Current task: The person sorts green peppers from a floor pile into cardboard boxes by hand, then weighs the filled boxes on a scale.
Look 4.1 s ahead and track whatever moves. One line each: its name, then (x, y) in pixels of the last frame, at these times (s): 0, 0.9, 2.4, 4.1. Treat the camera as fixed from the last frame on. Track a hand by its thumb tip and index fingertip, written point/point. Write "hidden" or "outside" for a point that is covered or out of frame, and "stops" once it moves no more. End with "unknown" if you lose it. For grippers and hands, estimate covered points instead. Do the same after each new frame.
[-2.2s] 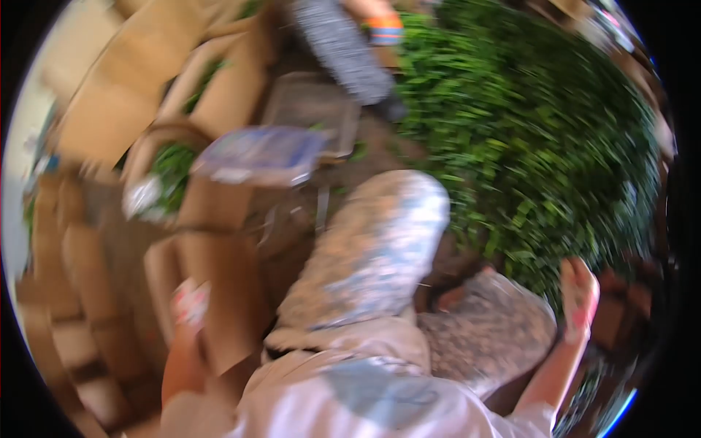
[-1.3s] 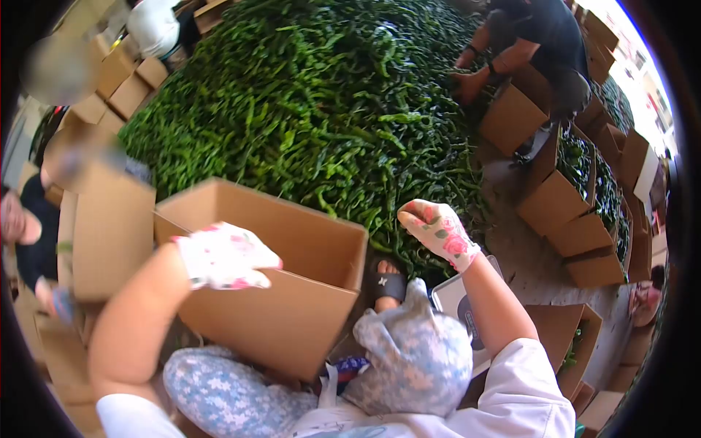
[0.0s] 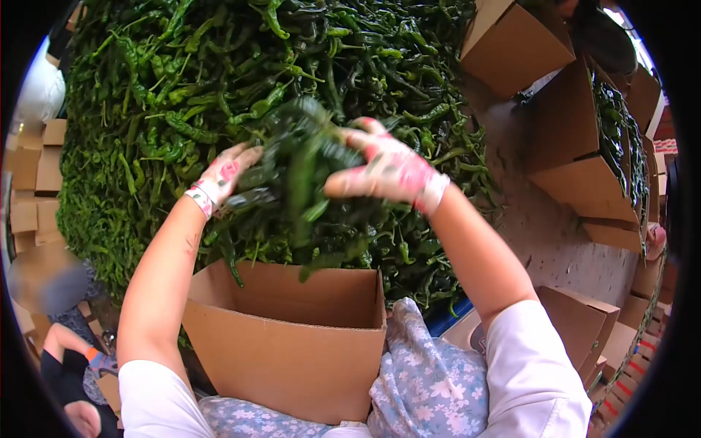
open cardboard box with a round hole: (287, 334) (287, 334) (287, 334) (255, 405)
bunch of green peppers: (294, 175) (310, 298) hidden hidden
large bunch of green peppers: hidden (310, 192) (281, 244) (246, 424)
left hand: (252, 159)/(247, 150) (260, 161)/(241, 148) (228, 190)/(227, 197) (184, 398)/(181, 397)
right hand: (337, 193)/(343, 134) (366, 144)/(397, 126) (285, 182)/(323, 167) outside

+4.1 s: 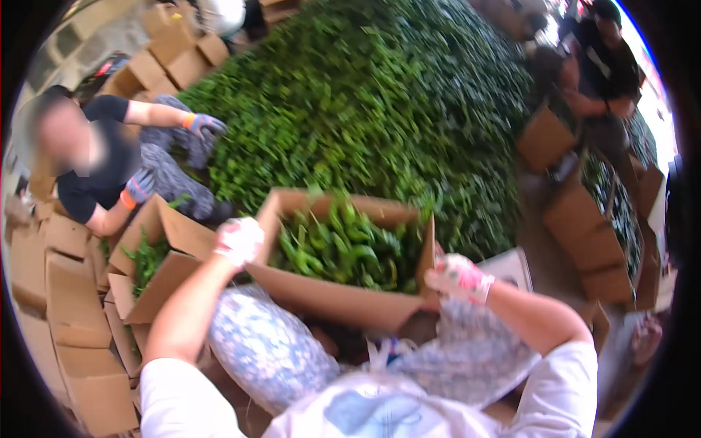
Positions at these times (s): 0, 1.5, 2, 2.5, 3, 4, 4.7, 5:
open cardboard box with a round hole: (342, 257) (536, 303) stops
large bunch of green peppers: (345, 246) hidden hidden hidden (563, 259) hidden hidden hidden
handful of green peppers: hidden hidden (481, 220) (479, 222) (463, 158) (514, 300) hidden hidden
small handful of green peppers: hidden hidden hidden hidden hidden hidden (419, 214) (433, 170)
left hand: (256, 239)/(250, 239) (395, 188)/(374, 183) (496, 208)/(488, 194) (482, 217)/(477, 205) (479, 172)/(474, 156) (408, 216)/(394, 204) (428, 212)/(400, 212) (437, 183)/(435, 175)
right hand: (427, 279)/(440, 287) (483, 229)/(475, 248) (494, 247)/(484, 264) (481, 226)/(491, 242) (494, 175)/(516, 161) (450, 259)/(458, 259) (421, 224)/(436, 218) (432, 204)/(459, 182)

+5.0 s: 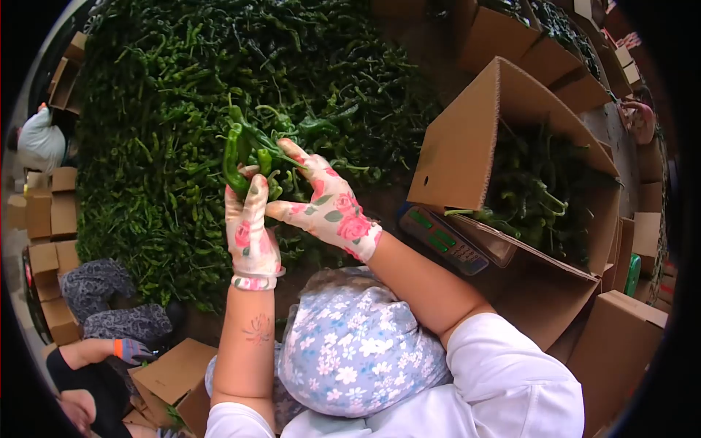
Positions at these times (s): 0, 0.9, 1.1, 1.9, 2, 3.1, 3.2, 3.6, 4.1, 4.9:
small handful of green peppers: (257, 148) (548, 210) (548, 210) hidden hidden hidden hidden hidden hidden hidden
left hand: (258, 182)/(253, 166) (479, 114)/(449, 75) (566, 250)/(578, 189) (345, 201)/(354, 153) (337, 220)/(344, 173) (470, 164)/(434, 151) (467, 171)/(430, 157) (476, 167)/(435, 143) unknown
right hand: (276, 212)/(292, 142) (623, 226)/(622, 208) (640, 269)/(634, 246) (434, 286)/(431, 275) (418, 281)/(412, 277) (568, 154)/(563, 148) (563, 158)/(558, 155) (636, 228)/(630, 224) (562, 165)/(557, 155) (654, 259)/(649, 250)

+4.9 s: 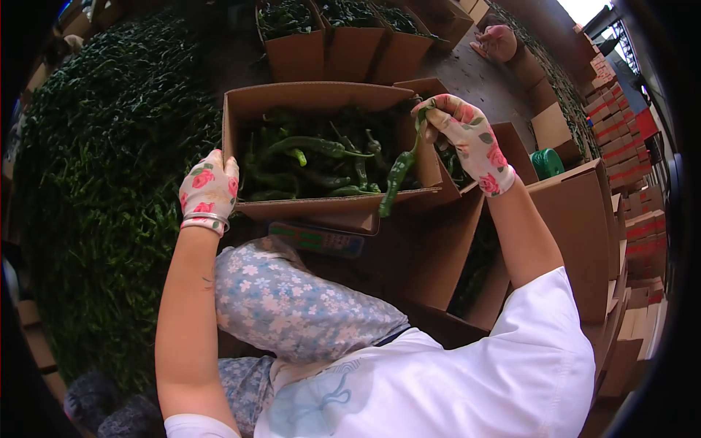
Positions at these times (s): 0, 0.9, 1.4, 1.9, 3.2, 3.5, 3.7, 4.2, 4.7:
open cardboard box with a round hole: (331, 151) (325, 151) (430, 67) (517, 107) (466, 101) (449, 106) (444, 93) (513, 49) (550, 53)
left hand: (230, 158)/(217, 161) (221, 162)/(199, 159) outside (548, 35)/(496, 34) (132, 318)/(136, 303) (97, 332)/(100, 311) (105, 421)/(106, 400) unknown
right hand: (431, 109)/(421, 109) (421, 153)/(429, 159) (587, 90)/(589, 101) (597, 133)/(601, 130) (489, 39)/(472, 21) (462, 64)/(453, 48) (436, 61)/(431, 50) (515, 70)/(505, 45) (563, 76)/(547, 104)

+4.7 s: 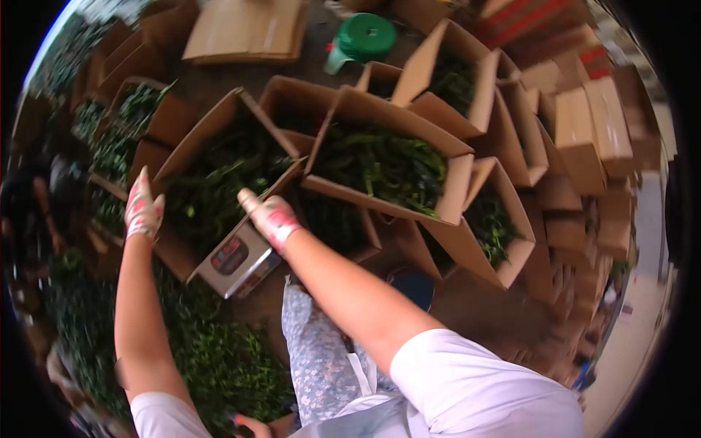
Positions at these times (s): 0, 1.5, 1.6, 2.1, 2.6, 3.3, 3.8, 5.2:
open cardboard box with a round hole: (225, 181) (526, 357) (538, 353) (555, 297) (534, 254) (531, 283) (543, 287) (543, 287)
left hand: (155, 197)/(144, 174) (535, 348)/(535, 346) (545, 343)/(545, 341) (562, 280)/(562, 278) (535, 233)/(534, 230) (542, 268)/(537, 269) (508, 293)/(499, 291) (517, 266)/(518, 259)
right hand: (245, 194)/(256, 217) (507, 381)/(498, 385) (522, 377)/(514, 380) (538, 318)/(536, 321) (526, 271)/(523, 273) (528, 301)/(527, 301) (539, 278)/(534, 276) (544, 269)/(543, 266)

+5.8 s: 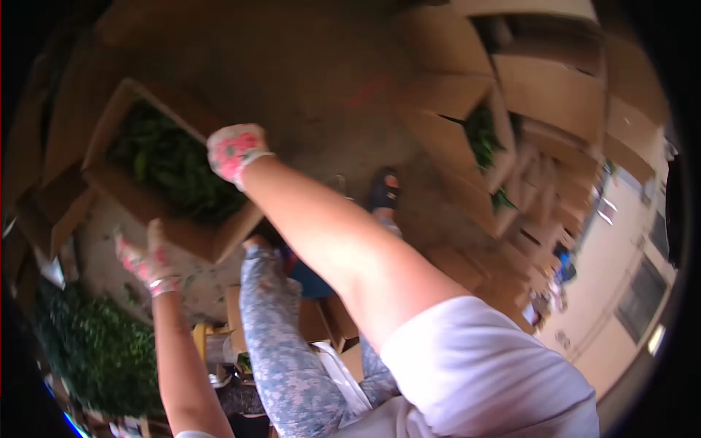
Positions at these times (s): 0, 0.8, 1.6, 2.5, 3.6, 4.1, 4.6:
open cardboard box of green peppers: (175, 170) (559, 234) (567, 74) stops
open cardboard box of green peppers: hidden hidden hidden hidden (538, 189) (552, 188) (552, 188)
left hand: (162, 219)/(142, 220) (569, 233)/(565, 232) outside unknown
right hand: (218, 158)/(222, 161) (554, 276)/(549, 280) (594, 206)/(592, 201) unknown

